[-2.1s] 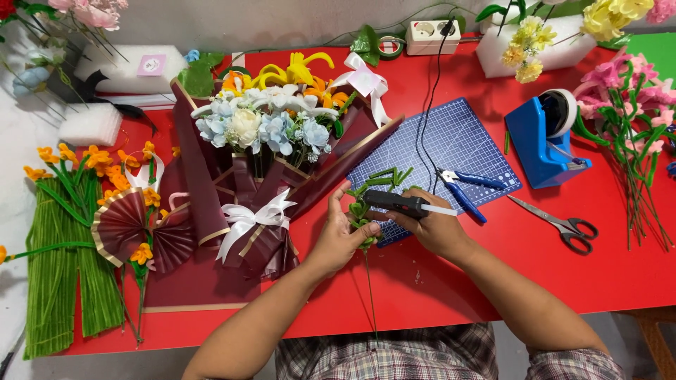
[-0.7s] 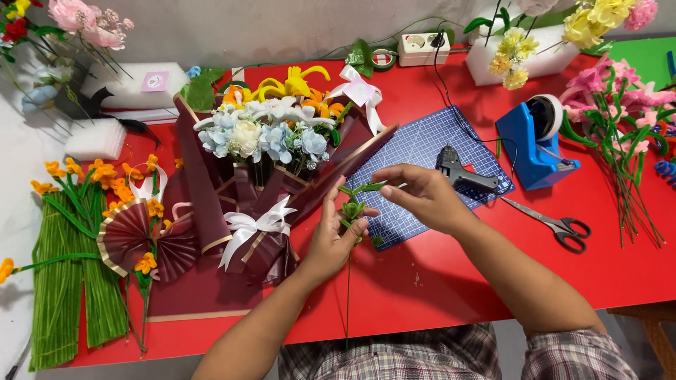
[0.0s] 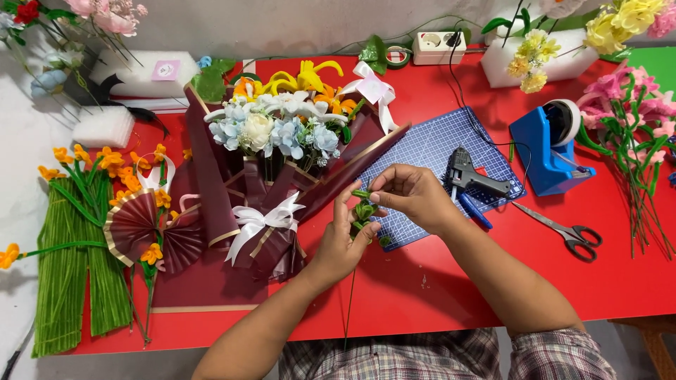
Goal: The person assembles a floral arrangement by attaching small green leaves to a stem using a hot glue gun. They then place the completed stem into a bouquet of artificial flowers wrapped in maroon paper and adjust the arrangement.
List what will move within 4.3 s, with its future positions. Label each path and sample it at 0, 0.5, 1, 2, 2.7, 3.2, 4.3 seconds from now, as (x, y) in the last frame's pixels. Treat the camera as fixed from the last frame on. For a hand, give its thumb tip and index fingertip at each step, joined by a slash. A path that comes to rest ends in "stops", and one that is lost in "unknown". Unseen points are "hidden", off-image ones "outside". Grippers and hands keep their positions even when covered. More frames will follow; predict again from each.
wire stem with green leaves: (361, 216) (362, 217) (362, 216) (367, 241) (364, 246) (369, 236) (368, 222)
left hand: (378, 224)/(358, 179) (378, 225)/(349, 175) (377, 224)/(351, 182) (361, 201)/(366, 200) (360, 206)/(363, 210) (355, 202)/(355, 186) (372, 245)/(357, 184)
right hand: (368, 200)/(370, 190) (365, 202)/(372, 183) (374, 195)/(375, 176) (368, 202)/(362, 189) (364, 209)/(358, 193) (372, 201)/(365, 186) (376, 195)/(375, 171)

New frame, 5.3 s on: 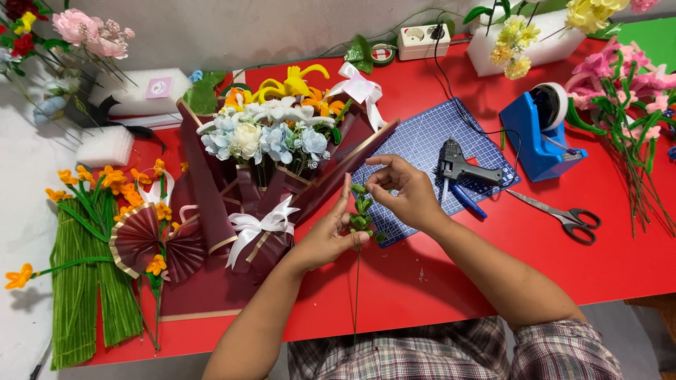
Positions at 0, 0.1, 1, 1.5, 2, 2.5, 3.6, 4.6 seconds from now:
wire stem with green leaves: (360, 216) (359, 214) (359, 207) (360, 206) (370, 222) (363, 234) (364, 236) (375, 227)
left hand: (366, 237)/(343, 179) (367, 233)/(336, 176) (371, 224)/(351, 179) (373, 225)/(354, 183) (347, 193)/(348, 178) (355, 200)/(351, 195) (358, 208)/(340, 184) (349, 207)/(347, 188)
right hand: (370, 189)/(367, 162) (376, 180)/(369, 159) (368, 177)/(368, 173) (372, 178)/(373, 164) (365, 188)/(367, 181) (358, 206)/(359, 197) (356, 204)/(357, 199) (363, 192)/(359, 183)

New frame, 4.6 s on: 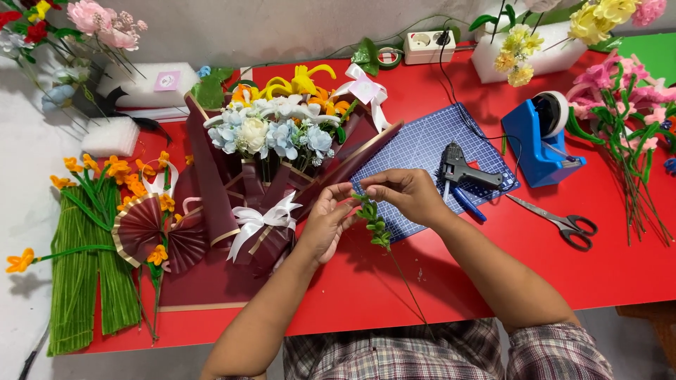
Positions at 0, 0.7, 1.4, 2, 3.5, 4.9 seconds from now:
wire stem with green leaves: (376, 225) (372, 223) (416, 162) (445, 87) (437, 103) (437, 103)
left hand: (352, 204)/(350, 186) (319, 184)/(325, 180) (316, 183)/(326, 205) (350, 195)/(356, 197) (357, 203)/(361, 197) (423, 60)/(422, 37)
right hand: (367, 189)/(363, 180) (399, 224)/(401, 224) (433, 213)/(435, 213) (467, 128)/(470, 129) (449, 45)/(454, 39) (445, 38)/(451, 36)

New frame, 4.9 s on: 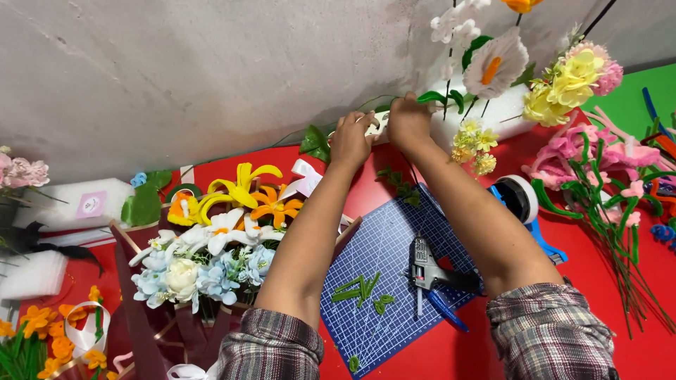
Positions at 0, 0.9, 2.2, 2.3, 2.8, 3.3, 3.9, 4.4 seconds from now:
flower bouquet in maroon wrap: (217, 290) (217, 290) (209, 295) (206, 298) (213, 276) (239, 273) (284, 155) (286, 99)
black power plug: (395, 122) (382, 149) stops
left hand: (377, 139)/(373, 116) (301, 181)/(308, 192) outside outside outside outside (227, 377)/(223, 352) (228, 344)/(231, 326)
right hand: (396, 116)/(402, 114) (379, 203)/(379, 198) outside/(242, 356) (224, 376)/(235, 363) (222, 341)/(223, 354) (261, 368)/(262, 356) (309, 243)/(305, 211) (299, 187)/(294, 163)

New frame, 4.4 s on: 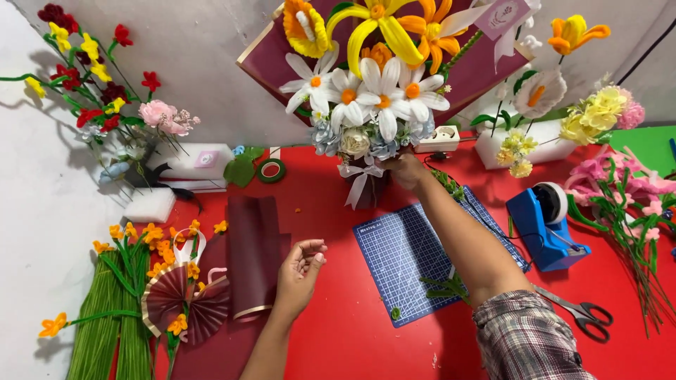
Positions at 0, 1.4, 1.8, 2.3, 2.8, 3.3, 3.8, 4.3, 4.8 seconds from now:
flower bouquet in maroon wrap: (372, 100) (357, 98) (373, 97) (375, 98) (368, 98) (366, 99) (367, 100) (368, 99) (364, 104)
left hand: (320, 254)/(322, 244) (321, 258)/(325, 249) (321, 258)/(325, 250) (321, 259)/(325, 250) (320, 256)/(324, 248) (319, 254)/(324, 247) (321, 253)/(325, 246) (314, 250)/(320, 244) (314, 251)/(325, 263)
right hand: (376, 164)/(373, 147) (367, 157)/(370, 145) (375, 152)/(378, 147) (378, 153)/(383, 148) (384, 152)/(392, 141) (377, 149)/(386, 134) (381, 151)/(388, 140) (388, 146)/(401, 141) (436, 187)/(431, 171)

